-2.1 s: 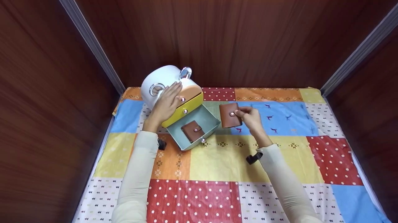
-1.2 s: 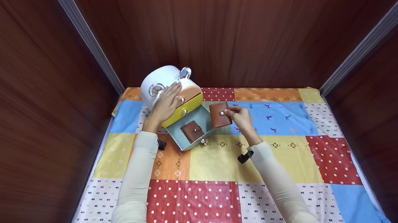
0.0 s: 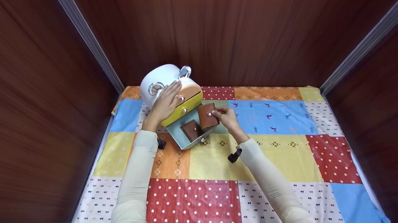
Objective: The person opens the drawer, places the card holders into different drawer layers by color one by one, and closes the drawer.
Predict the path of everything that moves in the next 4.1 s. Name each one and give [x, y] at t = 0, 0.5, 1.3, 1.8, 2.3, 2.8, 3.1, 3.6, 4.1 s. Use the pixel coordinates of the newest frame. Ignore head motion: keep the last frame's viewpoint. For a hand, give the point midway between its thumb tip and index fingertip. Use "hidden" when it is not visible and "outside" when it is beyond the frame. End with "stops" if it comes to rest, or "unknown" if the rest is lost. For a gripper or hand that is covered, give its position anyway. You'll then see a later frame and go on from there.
brown leather card holder: [208, 116] [203, 118] [198, 124] [198, 125] [198, 126] [195, 123] stops
right hand: [216, 109] [211, 112] [206, 117] [207, 117] [209, 118] [209, 118] [211, 124] [211, 135] [205, 140]

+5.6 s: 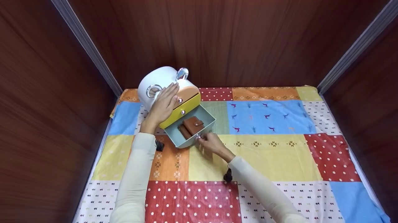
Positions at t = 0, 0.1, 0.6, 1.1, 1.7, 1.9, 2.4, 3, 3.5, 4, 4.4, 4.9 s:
pale green drawer: [190, 128] [190, 128] [189, 126] [188, 125] [188, 125] [188, 124] [187, 123] [185, 122] stops
right hand: [202, 139] [202, 139] [200, 137] [199, 134] [198, 132] [197, 132] [194, 130] [192, 126] [190, 124] [189, 123] stops

